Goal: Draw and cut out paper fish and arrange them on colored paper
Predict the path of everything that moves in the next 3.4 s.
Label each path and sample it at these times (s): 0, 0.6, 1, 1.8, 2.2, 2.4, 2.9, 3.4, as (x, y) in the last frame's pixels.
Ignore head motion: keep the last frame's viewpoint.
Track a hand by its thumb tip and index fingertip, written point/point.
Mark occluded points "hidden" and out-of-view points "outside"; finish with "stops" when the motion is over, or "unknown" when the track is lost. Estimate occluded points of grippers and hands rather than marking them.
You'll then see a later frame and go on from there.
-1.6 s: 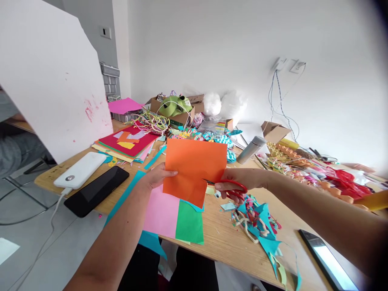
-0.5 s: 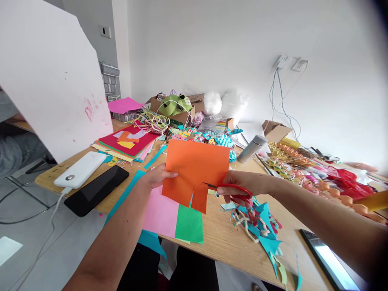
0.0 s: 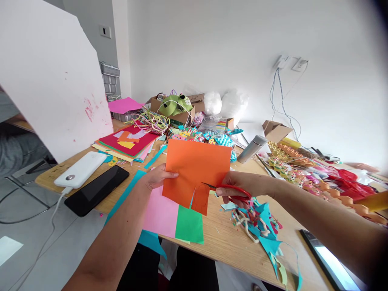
right hand: (216, 194)/(227, 206) (214, 196)/(228, 205) (211, 199)/(227, 202) (210, 198)/(235, 200) (208, 197)/(234, 203) (209, 197)/(235, 202) (208, 197)/(233, 200) (214, 200)/(239, 201)

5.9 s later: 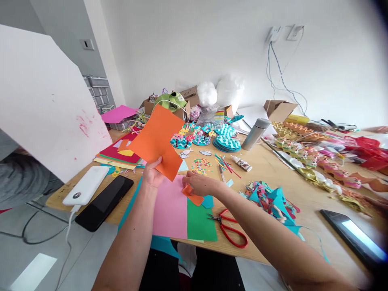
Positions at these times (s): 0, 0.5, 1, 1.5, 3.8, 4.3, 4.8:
large orange paper sheet: (158, 141) (155, 141) (157, 143) (173, 147) (123, 140) (126, 144) (129, 147)
small orange paper rectangle: (193, 196) (189, 180) (186, 163) hidden (180, 165) stops
left hand: (162, 157)/(160, 147) (160, 156)/(156, 147) (160, 157)/(156, 148) (173, 159)/(170, 152) (114, 140)/(118, 143) unknown
right hand: (192, 194)/(184, 187) (191, 177)/(188, 173) (182, 162)/(186, 160) (183, 153)/(183, 153) (182, 179)/(180, 181) (199, 189)/(197, 192) (221, 211)/(217, 211)

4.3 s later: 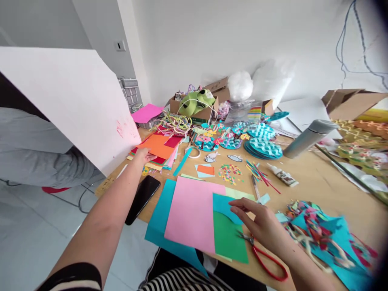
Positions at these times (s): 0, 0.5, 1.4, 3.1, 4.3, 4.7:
red-handled scissors: (262, 254) (262, 254) (262, 250) (272, 259) (294, 278) (294, 278)
right hand: (232, 208)/(227, 208) (259, 239)/(252, 236) (277, 260)/(255, 245) (273, 254)/(264, 249) (211, 211)/(205, 206) (214, 232)/(208, 224)

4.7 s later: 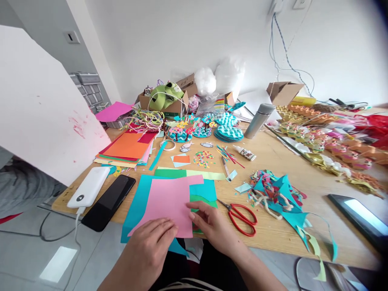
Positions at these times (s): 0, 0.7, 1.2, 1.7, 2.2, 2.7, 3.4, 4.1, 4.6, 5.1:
light pink L-shaped paper sheet: (169, 205) (171, 208) (172, 218) (172, 219) (173, 219) (167, 205) (171, 188) (166, 173) (163, 192) (169, 193)
left hand: (164, 234)/(181, 228) (180, 236)/(186, 222) (185, 198)/(192, 198) (189, 194)/(194, 197) (192, 194)/(193, 188) (169, 179)/(173, 170) unknown
right hand: (189, 211)/(184, 206) (191, 217)/(186, 210) (192, 216)/(188, 210) (207, 192)/(204, 191) (205, 188)/(201, 187) (200, 166)/(197, 163) (208, 158)/(206, 150) (221, 167)/(218, 162) (204, 193)/(203, 191) (205, 202)/(200, 204)

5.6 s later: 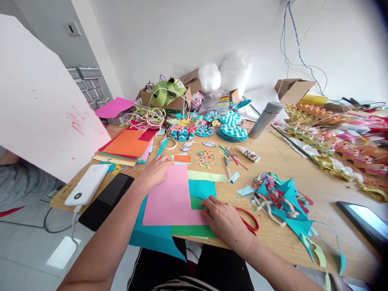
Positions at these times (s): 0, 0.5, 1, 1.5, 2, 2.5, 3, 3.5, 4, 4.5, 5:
left hand: (166, 173)/(175, 167) (178, 207)/(191, 208) (181, 224)/(195, 224) (179, 225)/(194, 224) (178, 226)/(192, 223) stops
right hand: (207, 210)/(204, 210) (204, 209)/(200, 209) (211, 220)/(203, 222) (217, 221)/(207, 216) (210, 218)/(208, 201) (210, 220)/(210, 204) (216, 208)/(212, 198) (190, 146)/(184, 145) (192, 142)/(191, 139) (194, 144)/(192, 143) (193, 144)/(190, 143)

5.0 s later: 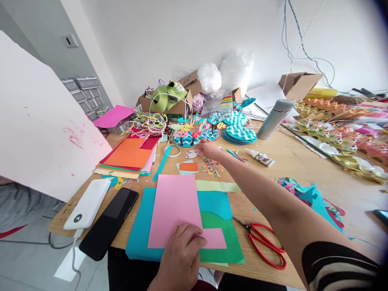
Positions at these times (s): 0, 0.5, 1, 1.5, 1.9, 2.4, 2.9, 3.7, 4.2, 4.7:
white paper fish cutout: hidden hidden hidden (200, 140) (210, 233) (204, 237) (206, 237) (210, 237) (206, 239) (206, 239)
left hand: (192, 249)/(208, 246) (192, 249)/(207, 246) (191, 251)/(207, 246) (193, 247)/(208, 245) (187, 245)/(198, 248) (195, 246)/(204, 241) (198, 245)/(205, 243) (202, 247)/(208, 239) (195, 247)/(201, 239) (193, 247)/(201, 238)
right hand: (198, 150)/(195, 149) (200, 150)/(198, 149) (199, 150)/(199, 149) (207, 148)/(208, 147) (222, 235)/(224, 234) (216, 233)/(212, 237) (225, 234)/(214, 230) (232, 240)/(217, 230) (231, 241)/(219, 239) (229, 241)/(218, 238)

